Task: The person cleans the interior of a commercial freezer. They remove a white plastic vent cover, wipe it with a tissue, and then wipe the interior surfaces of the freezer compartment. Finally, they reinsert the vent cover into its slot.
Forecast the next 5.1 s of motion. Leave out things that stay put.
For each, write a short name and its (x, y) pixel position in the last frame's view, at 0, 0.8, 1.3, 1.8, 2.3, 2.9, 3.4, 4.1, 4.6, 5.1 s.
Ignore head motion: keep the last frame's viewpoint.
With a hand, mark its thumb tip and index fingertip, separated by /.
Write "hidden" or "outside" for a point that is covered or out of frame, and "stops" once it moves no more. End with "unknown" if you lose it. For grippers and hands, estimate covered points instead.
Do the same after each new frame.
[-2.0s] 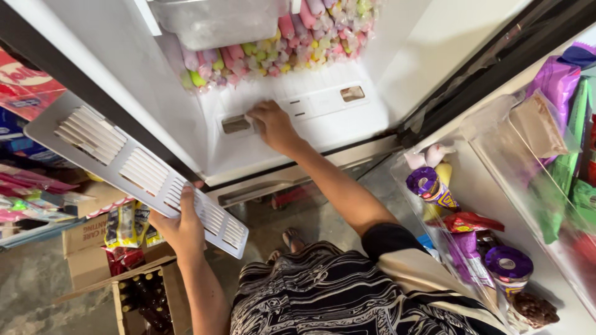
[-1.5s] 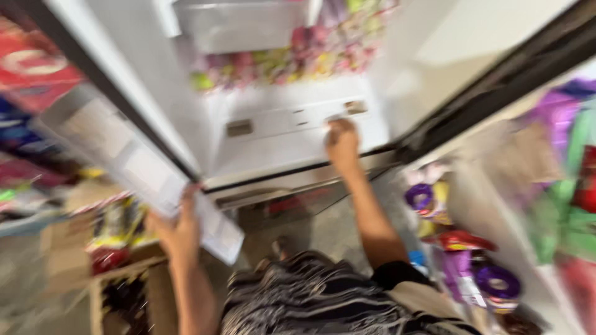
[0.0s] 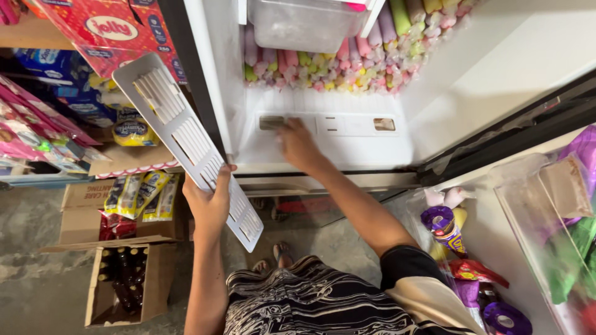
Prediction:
white slotted vent cover: (191, 151) (189, 155) (190, 150) (190, 154) (194, 150) (196, 157) (193, 157) (184, 151) (180, 145) (179, 147)
small crumpled white tissue: (278, 136) (284, 148) (380, 97) (286, 86) (279, 91) (263, 83) (250, 95) (366, 130) (365, 139) (257, 209)
right hand: (282, 138)/(279, 134) (291, 144)/(286, 141) (386, 103)/(384, 93) (295, 98)/(286, 90) (287, 105)/(279, 103) (266, 103)/(257, 95) (256, 99)/(245, 92) (378, 132)/(378, 121) (368, 142)/(370, 133) (256, 191)/(253, 187)

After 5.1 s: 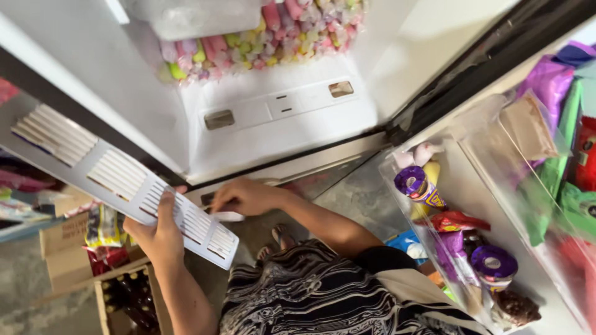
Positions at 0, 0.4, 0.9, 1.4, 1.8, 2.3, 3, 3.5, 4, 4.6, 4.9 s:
white slotted vent cover: (114, 177) (120, 180) (122, 185) (121, 181) (120, 182) (119, 179) (117, 176) (115, 177) (117, 183) (132, 206) (143, 205)
small crumpled white tissue: (226, 215) (356, 96) (332, 133) (339, 72) (327, 91) (322, 106) (324, 115) (319, 117) (331, 108) (203, 114) (201, 148)
left hand: (167, 191)/(169, 185) (170, 194)/(173, 190) (169, 199)/(170, 193) (171, 199)/(172, 192) (168, 194)/(166, 188) (168, 193)/(169, 188) (165, 191)/(166, 188) (164, 196)/(165, 191) (169, 197)/(159, 182) (140, 242)/(179, 205) (123, 244)/(179, 202)
right hand: (221, 197)/(217, 193) (366, 96)/(363, 87) (345, 137)/(337, 126) (347, 72)/(342, 64) (339, 93)/(328, 86) (331, 106)/(321, 100) (332, 125)/(324, 110) (326, 130)/(323, 123) (337, 109)/(333, 99) (222, 114)/(212, 110) (213, 148)/(203, 146)

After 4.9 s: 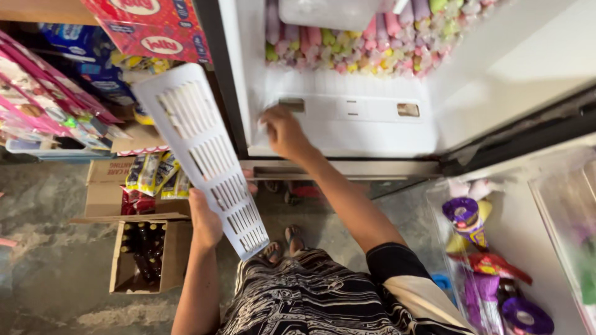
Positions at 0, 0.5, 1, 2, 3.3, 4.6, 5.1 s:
white slotted vent cover: (209, 160) (200, 178) (186, 193) (325, 230) (354, 234) (369, 242) (342, 243)
small crumpled white tissue: (262, 124) (267, 46) (261, 129) (378, 286) hidden hidden hidden
large white tissue: hidden hidden hidden hidden outside (410, 241) (379, 256)
left hand: (187, 191)/(237, 167) (177, 203)/(222, 173) (163, 220)/(208, 188) (329, 208)/(341, 225) (365, 243)/(364, 230) (340, 249)/(370, 232) (313, 236)/(340, 212)
right hand: (273, 126)/(264, 122) (284, 51)/(275, 42) (266, 130)/(260, 131) (380, 288)/(381, 283) outside (363, 281)/(369, 244) (350, 295)/(351, 276)

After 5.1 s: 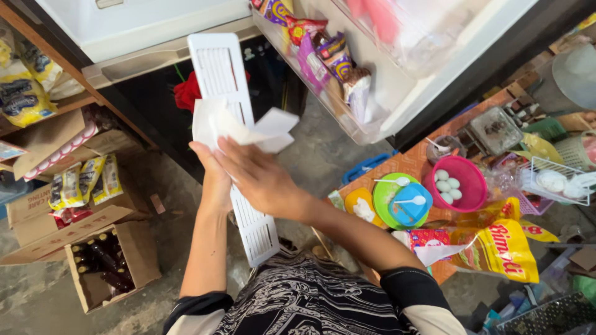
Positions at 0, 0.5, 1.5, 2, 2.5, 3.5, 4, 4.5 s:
white slotted vent cover: (235, 149) (151, 115) outside outside outside outside outside outside
large white tissue: (244, 128) (262, 169) (226, 35) (235, 23) outside (239, 31) (243, 30) (271, 17)
left hand: (192, 143)/(228, 125) (138, 118)/(161, 98) (180, 47)/(192, 45) outside outside/(195, 1) (202, 11)/(208, 1) (197, 4)/outside (193, 6)/outside
right hand: (236, 176)/(219, 151) (268, 195)/(254, 188) outside outside outside outside outside outside

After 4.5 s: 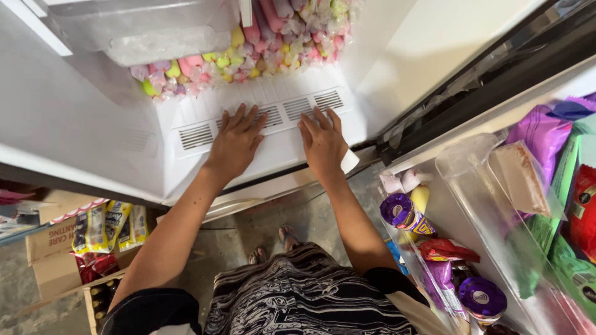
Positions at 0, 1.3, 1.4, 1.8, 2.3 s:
large white tissue: (348, 161) (347, 157) (348, 158) (325, 154) (295, 148)
left hand: (261, 139)/(264, 115) (214, 150)/(209, 124) (212, 150)/(209, 124) (211, 150)/(208, 124) (209, 150)/(202, 120)
right hand: (301, 125)/(303, 117) (302, 121)/(306, 119) (302, 123)/(306, 120) (266, 127)/(260, 110) (227, 147)/(229, 118)

